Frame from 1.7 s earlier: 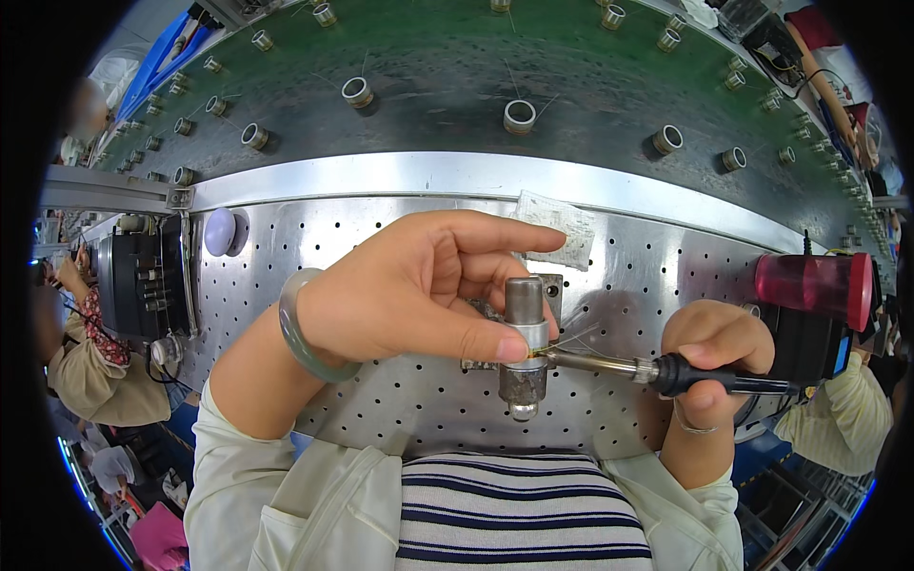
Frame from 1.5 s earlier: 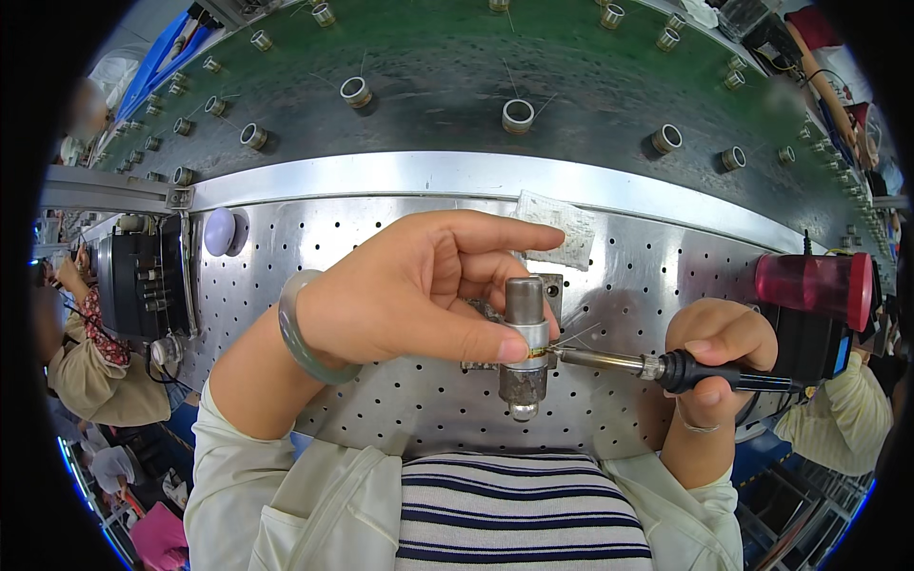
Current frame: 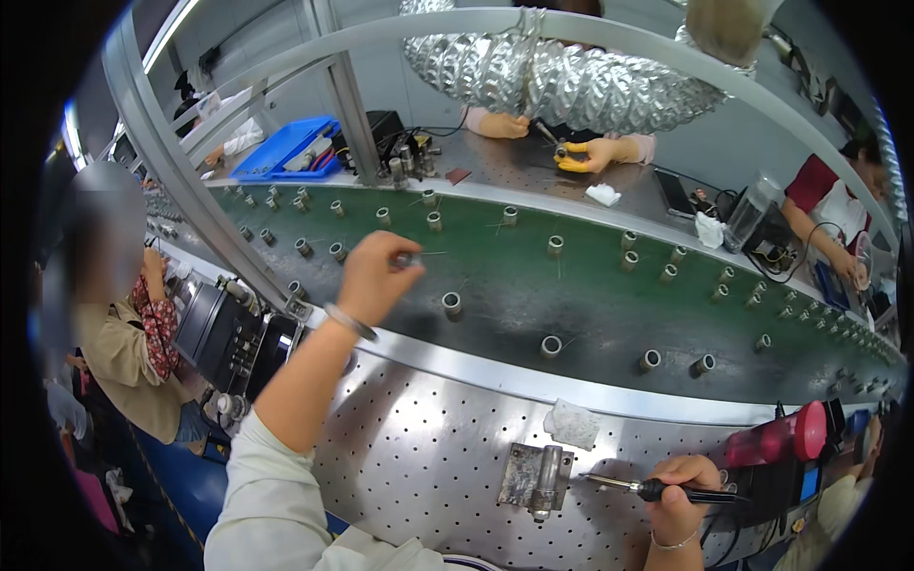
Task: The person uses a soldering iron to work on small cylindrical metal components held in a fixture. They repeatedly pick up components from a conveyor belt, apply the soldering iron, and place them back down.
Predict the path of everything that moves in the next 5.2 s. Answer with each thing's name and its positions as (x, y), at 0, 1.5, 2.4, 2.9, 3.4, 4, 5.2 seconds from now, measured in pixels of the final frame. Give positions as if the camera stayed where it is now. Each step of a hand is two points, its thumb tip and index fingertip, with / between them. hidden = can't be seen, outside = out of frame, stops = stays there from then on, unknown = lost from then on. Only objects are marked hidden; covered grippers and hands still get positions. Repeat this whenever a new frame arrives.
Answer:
black-handled soldering iron: (653, 490) (647, 460) (652, 441) (654, 431) (679, 425) (678, 442) (645, 498)
small metal cylinder with wires: (404, 260) (369, 270) stops
small metal cylinder with wires: (451, 304) (510, 373) hidden hidden (548, 429) (550, 424) (549, 482)
left hand: (425, 279)/(424, 259) (510, 405)/(526, 367) unknown
right hand: (670, 489)/(672, 478) (648, 449)/(645, 456) (672, 443)/(673, 447) (650, 420)/(649, 429) (675, 416)/(676, 432) (687, 432)/(685, 443) (655, 503)/(661, 487)

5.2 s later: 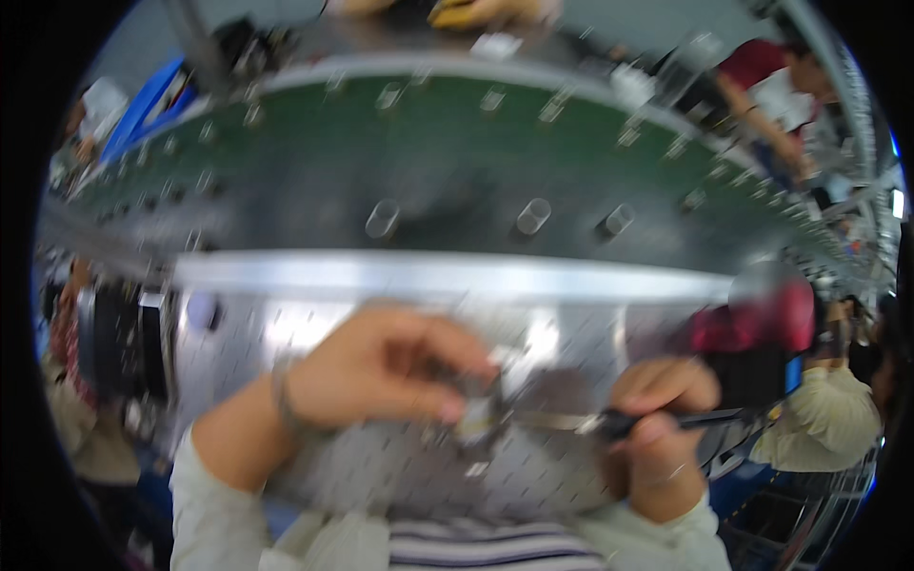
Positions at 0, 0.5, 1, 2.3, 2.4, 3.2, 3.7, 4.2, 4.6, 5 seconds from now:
black-handled soldering iron: (617, 424) (592, 403) (599, 405) (607, 433) (606, 433) (612, 432) (608, 423) (611, 428) stops
left hand: (454, 421)/(483, 370) (452, 417)/(483, 360) (445, 416)/(464, 369) (459, 443)/(466, 419) (457, 441)/(471, 412) (471, 436)/(507, 333) (460, 423)/(499, 328) (465, 422)/(503, 326) stops
right hand: (632, 431)/(636, 405) (601, 397)/(600, 393) (610, 398)/(610, 389) (610, 453)/(625, 411) (608, 453)/(625, 411) (624, 453)/(634, 411) (625, 443)/(631, 399) (626, 452)/(634, 405) (618, 454)/(630, 407) (606, 455)/(625, 412)

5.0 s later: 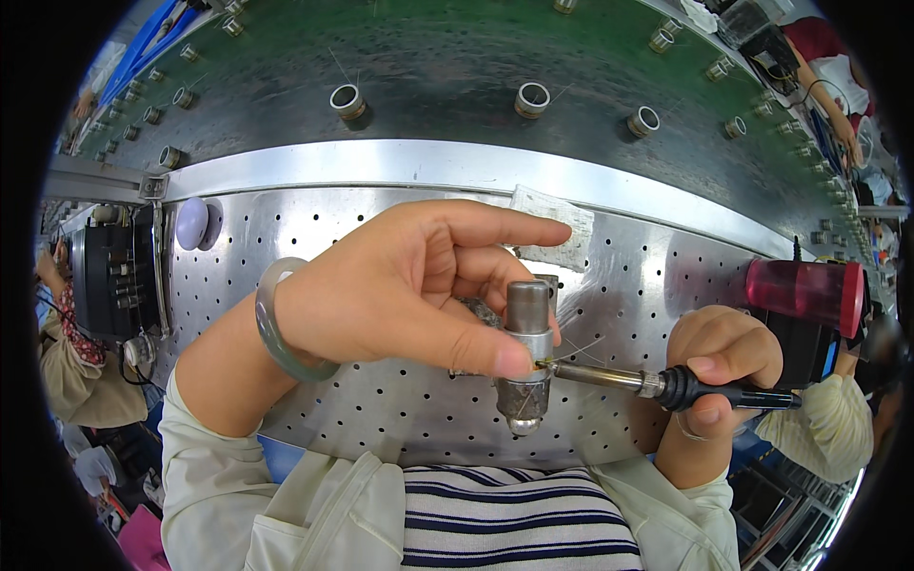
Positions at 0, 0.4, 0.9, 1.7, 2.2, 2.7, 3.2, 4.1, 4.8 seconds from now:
black-handled soldering iron: (677, 388) (682, 383) (704, 364) (722, 351) (727, 365) (712, 350) (681, 382) (676, 384) (672, 391)
small metal cylinder with wires: (528, 354) (537, 354) (505, 338) (244, 116) (202, 77) stops
small metal cylinder with wires: (531, 100) (531, 100) (531, 100) (531, 100) (531, 100) (542, 286) (541, 357) (542, 350) (532, 349)
left hand: (517, 361)/(556, 234) (526, 365)/(556, 234) (503, 338)/(556, 212) (290, 74)/(285, 41) (446, 116)/(459, 43) (514, 271)/(542, 237) (513, 364)/(549, 291) (504, 387)/(521, 355) (512, 352)/(564, 246)
right hand: (674, 417)/(702, 365) (686, 412)/(707, 358) (747, 381)/(735, 341) (756, 359)/(741, 330) (753, 373)/(746, 341) (732, 352)/(732, 329) (694, 396)/(707, 356) (671, 408)/(699, 358) (665, 419)/(695, 369)

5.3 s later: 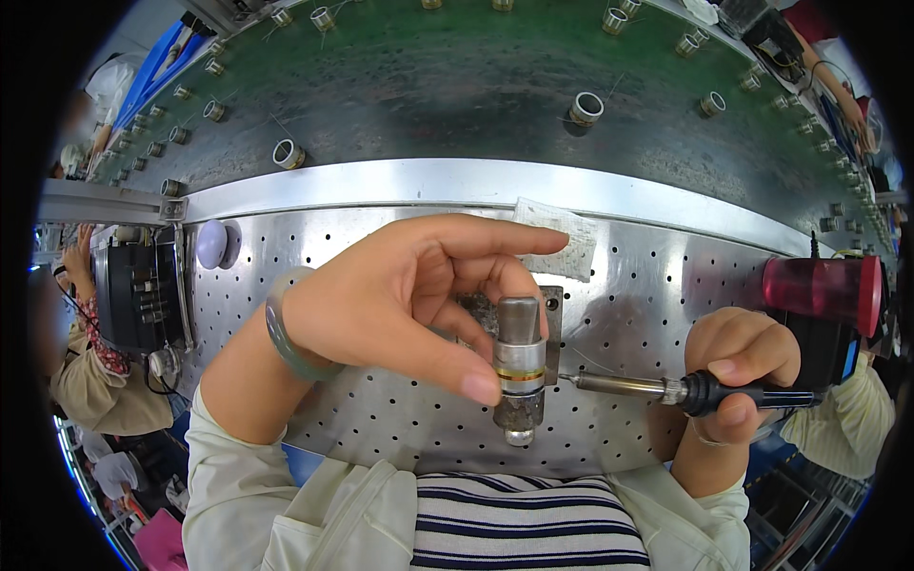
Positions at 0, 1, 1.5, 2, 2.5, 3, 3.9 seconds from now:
black-handled soldering iron: (697, 393) (679, 394) (681, 396) (676, 395) (685, 396) (717, 383) (716, 315)
small metal cylinder with wires: (520, 364) (524, 365) (522, 366) (523, 366) (529, 367) (537, 366) (243, 84)
left hand: (498, 382)/(558, 245) (501, 368)/(554, 248) (507, 374)/(552, 248) (508, 376)/(549, 248) (518, 379)/(558, 249) (520, 384)/(573, 252) (337, 123)/(328, 92)
right hand: (710, 420)/(724, 368) (677, 419)/(702, 367) (678, 424)/(703, 370) (674, 419)/(699, 368) (684, 423)/(707, 369) (738, 405)/(737, 357) (751, 307)/(737, 306)

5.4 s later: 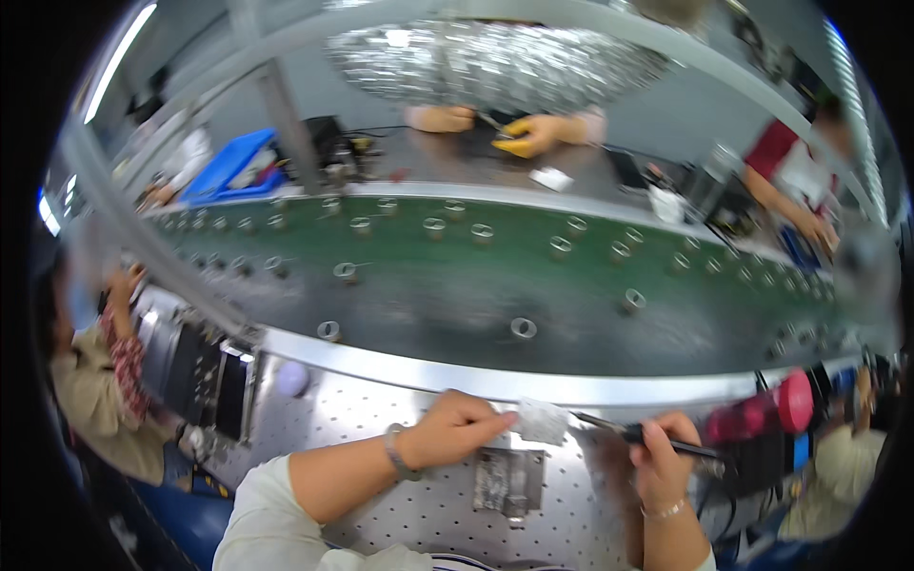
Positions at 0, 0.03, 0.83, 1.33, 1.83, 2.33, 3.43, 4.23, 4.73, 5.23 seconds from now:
black-handled soldering iron: (640, 434) (642, 434) (636, 432) (633, 435) (618, 438) (631, 443) (616, 495) (618, 499) stops
small metal cylinder with wires: (523, 330) (523, 330) (507, 330) (468, 333) (433, 335) (402, 337) stops
small metal cylinder with wires: (633, 301) (633, 301) (633, 301) (633, 301) (606, 319) (514, 438) (523, 473) stops
left hand: (510, 418)/(473, 436) (511, 418)/(474, 435) (517, 343)/(517, 323) (556, 339)/(573, 290) (597, 327)/(602, 310) (508, 436)/(520, 417) (511, 492)/(520, 472) (508, 497)/(514, 481) (506, 489)/(529, 459) (517, 485)/(546, 428)
right hand: (649, 423)/(651, 430) (651, 423)/(653, 431) (645, 424)/(647, 431) (634, 426)/(636, 434) (614, 432)/(616, 434) (647, 434)/(647, 438) (623, 504)/(634, 478) (618, 522)/(632, 487) (614, 522)/(627, 487) (611, 523)/(624, 488)

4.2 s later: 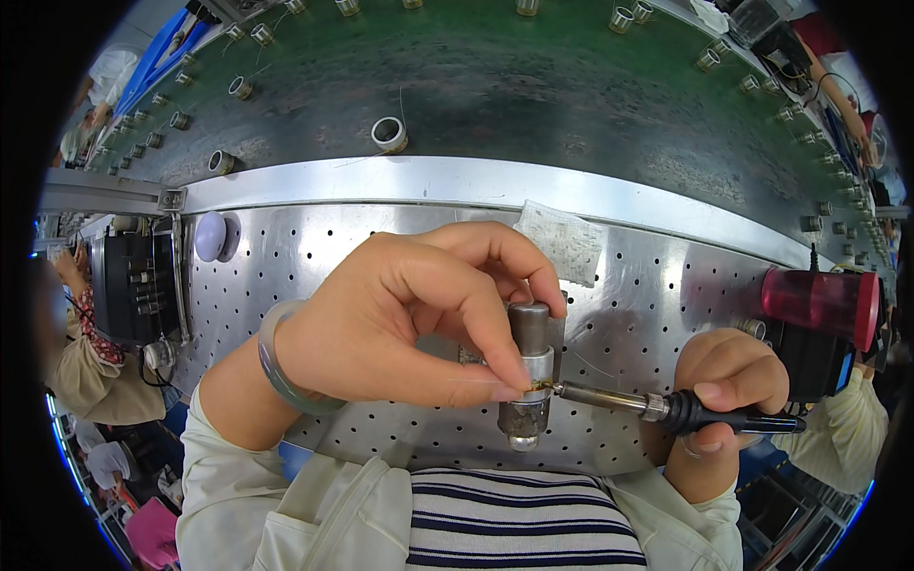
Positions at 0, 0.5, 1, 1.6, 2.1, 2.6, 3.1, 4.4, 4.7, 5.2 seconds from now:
black-handled soldering iron: (681, 411) (678, 411) (674, 416) (689, 403) (686, 403) (677, 405) (682, 406) (712, 313) (686, 293) (677, 247)
small metal cylinder with wires: (531, 371) (527, 371) (528, 371) (529, 372) (531, 370) (529, 371) (532, 372) (420, 86) (339, 67) (253, 60)
left hand: (504, 406)/(515, 379) (501, 390)/(543, 331) (521, 385)/(572, 266) (505, 386)/(561, 259) (519, 386)/(571, 253) (521, 386)/(567, 252) (529, 388)/(570, 256) (424, 108)/(424, 33) (311, 66)/(291, 34) (381, 189)/(382, 227)
right hand: (675, 450)/(706, 395) (668, 448)/(698, 394) (664, 450)/(695, 396) (696, 436)/(715, 381) (684, 435)/(709, 380) (671, 436)/(700, 386) (678, 438)/(707, 384) (740, 313)/(729, 305) (708, 283)/(706, 287) (684, 229)/(687, 257)

